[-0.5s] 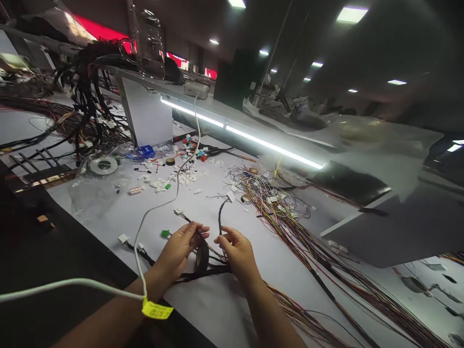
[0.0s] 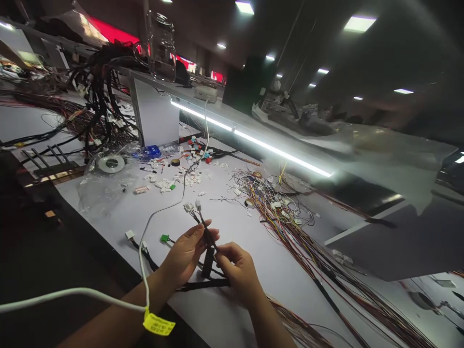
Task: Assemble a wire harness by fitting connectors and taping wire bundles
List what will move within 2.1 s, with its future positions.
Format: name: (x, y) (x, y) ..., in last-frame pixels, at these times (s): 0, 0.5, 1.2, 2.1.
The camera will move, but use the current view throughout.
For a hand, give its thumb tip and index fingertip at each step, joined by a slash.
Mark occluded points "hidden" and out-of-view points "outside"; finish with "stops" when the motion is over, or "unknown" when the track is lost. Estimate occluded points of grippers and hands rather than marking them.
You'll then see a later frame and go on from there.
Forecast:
black tape roll: (208, 262) (206, 267) (210, 260) (217, 261)
left hand: (203, 227)/(208, 224) (204, 230)/(212, 229) (209, 235)/(214, 235) (219, 253)/(224, 253)
right hand: (217, 253)/(214, 253) (216, 257)/(212, 257) (218, 258)/(212, 267) (222, 251)/(222, 241)

